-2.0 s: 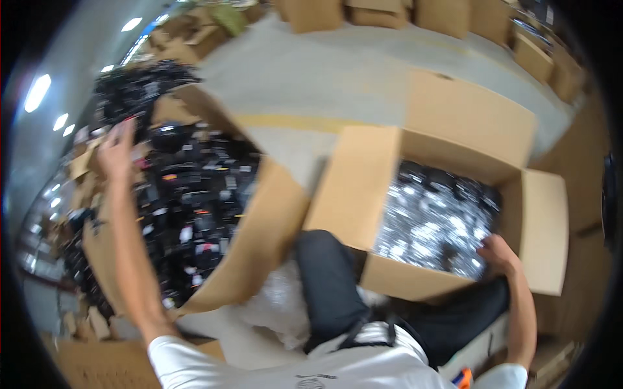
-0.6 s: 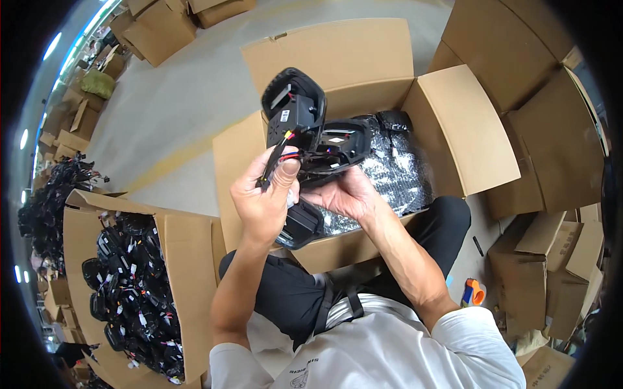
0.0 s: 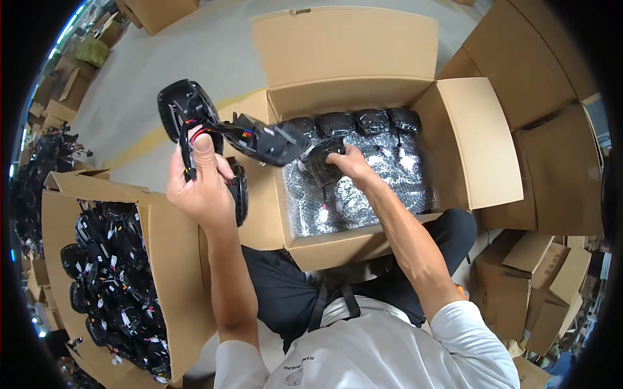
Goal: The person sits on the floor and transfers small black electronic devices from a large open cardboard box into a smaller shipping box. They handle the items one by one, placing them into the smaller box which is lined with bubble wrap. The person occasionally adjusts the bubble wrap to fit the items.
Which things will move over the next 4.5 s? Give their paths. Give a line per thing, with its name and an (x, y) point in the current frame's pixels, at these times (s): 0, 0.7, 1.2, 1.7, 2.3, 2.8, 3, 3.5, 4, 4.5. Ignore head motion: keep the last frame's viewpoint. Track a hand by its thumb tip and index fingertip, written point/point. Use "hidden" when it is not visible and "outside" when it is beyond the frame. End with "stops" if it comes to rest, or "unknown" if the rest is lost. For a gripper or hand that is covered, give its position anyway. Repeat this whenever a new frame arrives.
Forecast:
black wired electronic device: (322, 161) hidden hidden (301, 164) stops
black wired electronic device: (268, 142) (276, 159) (287, 150) (368, 115) (354, 157) stops
black wired electronic device: (190, 115) (186, 124) (217, 129) (225, 128) (288, 134) (349, 127) (364, 138) (337, 175) (384, 149) (388, 157)
black wired electronic device: (237, 192) (240, 198) (260, 213) (266, 197) (302, 196) (295, 228) (297, 231) (282, 220) (302, 229) (305, 204)
left hand: (201, 134)/(203, 130) (191, 145)/(205, 151) (182, 148)/(209, 150) (200, 133)/(237, 136) (230, 170)/(279, 192) (311, 175)/(325, 189) (337, 165)/(343, 167) (358, 210)/(364, 195) (332, 170)/(334, 160) (292, 140)/(310, 137)
right hand: (329, 157)/(328, 155) (313, 166)/(315, 168) (293, 171)/(304, 112) (388, 97)/(365, 101) (331, 154)/(316, 160) (378, 119)/(348, 114) (384, 120)/(368, 123) (373, 141)/(338, 162) (392, 140)/(383, 140) (400, 152)/(406, 153)

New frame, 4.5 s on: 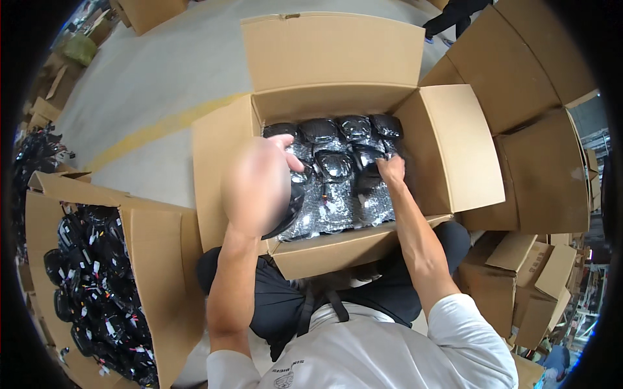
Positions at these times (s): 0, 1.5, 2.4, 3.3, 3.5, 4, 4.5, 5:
black wired electronic device: (288, 209) (404, 152) hidden hidden hidden hidden hidden hidden
black wired electronic device: hidden hidden hidden hidden hidden (72, 324) hidden outside
black wired electronic device: hidden hidden hidden hidden hidden (64, 309) (212, 248) (234, 235)
left hand: (276, 144)/(293, 142) (302, 143)/(329, 150) (216, 271)/(224, 260) (124, 275)/(113, 278) (111, 284)/(105, 288) (70, 330)/(64, 312) (187, 265)/(196, 246) (214, 253)/(221, 235)
right hand: (380, 157)/(386, 158) (408, 155)/(420, 150) (351, 156)/(352, 147) (315, 214)/(321, 201) (315, 213)/(320, 200) (304, 220)/(303, 208) (315, 200)/(268, 173) (301, 245)/(286, 193)

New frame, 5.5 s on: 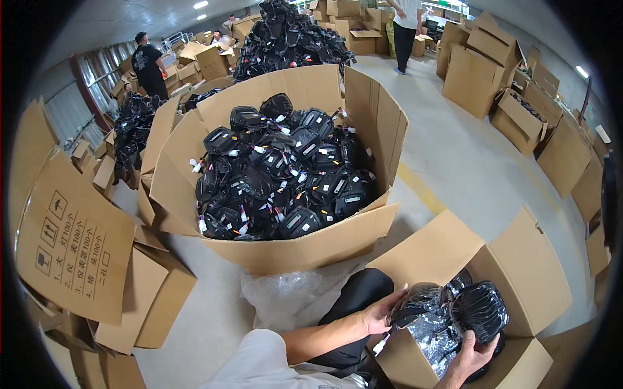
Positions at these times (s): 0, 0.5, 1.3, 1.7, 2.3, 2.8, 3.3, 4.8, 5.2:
black wired electronic device: (480, 310) (490, 321) (422, 328) (420, 337) (418, 327) stops
black wired electronic device: (416, 303) (404, 247) (392, 248) (413, 254) (422, 256) (447, 299) (448, 301) (431, 351) (434, 351)
left hand: (401, 283)/(421, 293) (383, 234)/(407, 242) (377, 231)/(403, 241) (384, 233)/(407, 246) (400, 247)/(417, 247) (434, 306)/(443, 283) (431, 304)/(440, 280) (407, 264)/(405, 258) (406, 262)/(406, 257)
right hand: (470, 331)/(490, 320) (486, 334)/(499, 326) (434, 323)/(436, 324) (427, 326)/(421, 328) (434, 320)/(438, 319) (454, 311)/(464, 297) (445, 317)/(463, 301) (437, 357)/(439, 362) (438, 357)/(445, 360)

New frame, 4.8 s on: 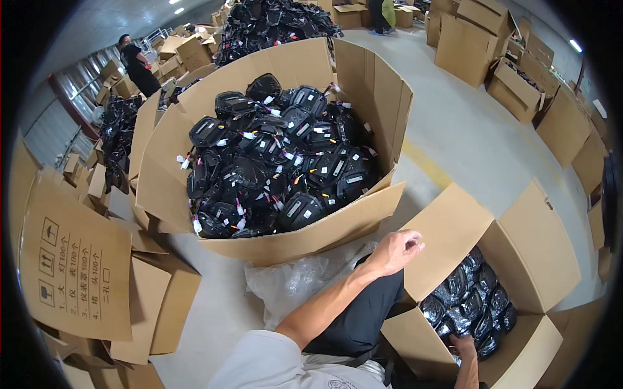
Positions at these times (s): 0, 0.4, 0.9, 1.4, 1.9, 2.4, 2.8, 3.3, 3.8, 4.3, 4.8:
black wired electronic device: (332, 165) (332, 165) (332, 165) (332, 165) (332, 165) (332, 165) (332, 174) (320, 100) (450, 198) (486, 327) (496, 349)
black wired electronic device: hidden hidden hidden hidden hidden hidden hidden (322, 196) (393, 271) (398, 319) (399, 267)
left hand: (424, 247)/(421, 240) (424, 245)/(423, 239) (335, 184)/(326, 171) (330, 194)/(313, 192) (333, 188)/(318, 174) (338, 186)/(331, 183) (328, 163)/(323, 162) (316, 127)/(310, 121) (424, 209)/(424, 206) (467, 298)/(459, 306) (459, 248)/(461, 259)
right hand: (453, 337)/(455, 342) (454, 338)/(462, 340) (452, 334)/(458, 335) (451, 332)/(458, 334) (449, 332)/(456, 332) (450, 332)/(456, 334) (450, 331)/(454, 332) (449, 333)/(454, 334) (455, 327)/(458, 326) (488, 334)/(497, 305) (493, 343)/(502, 337)

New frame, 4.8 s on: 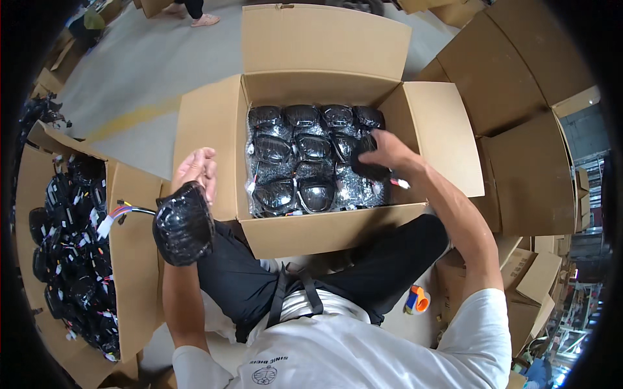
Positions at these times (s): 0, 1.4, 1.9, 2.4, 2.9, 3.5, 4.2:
black wired electronic device: (371, 159) hidden hidden (347, 186) stops
black wired electronic device: (183, 225) (291, 157) (323, 135) (391, 175) (384, 186) (377, 186) hidden
left hand: (197, 152)/(214, 153) (238, 96)/(250, 98) (280, 112)/(303, 120) (339, 199)/(339, 194) (334, 185)/(335, 180) (195, 166)/(201, 149) (189, 301)/(178, 303)
right hand: (360, 158)/(365, 143) (303, 139)/(272, 171) (340, 124)/(326, 118) (385, 168)/(399, 161) (382, 188)/(397, 175) (387, 200)/(392, 181) (372, 190)/(373, 183)

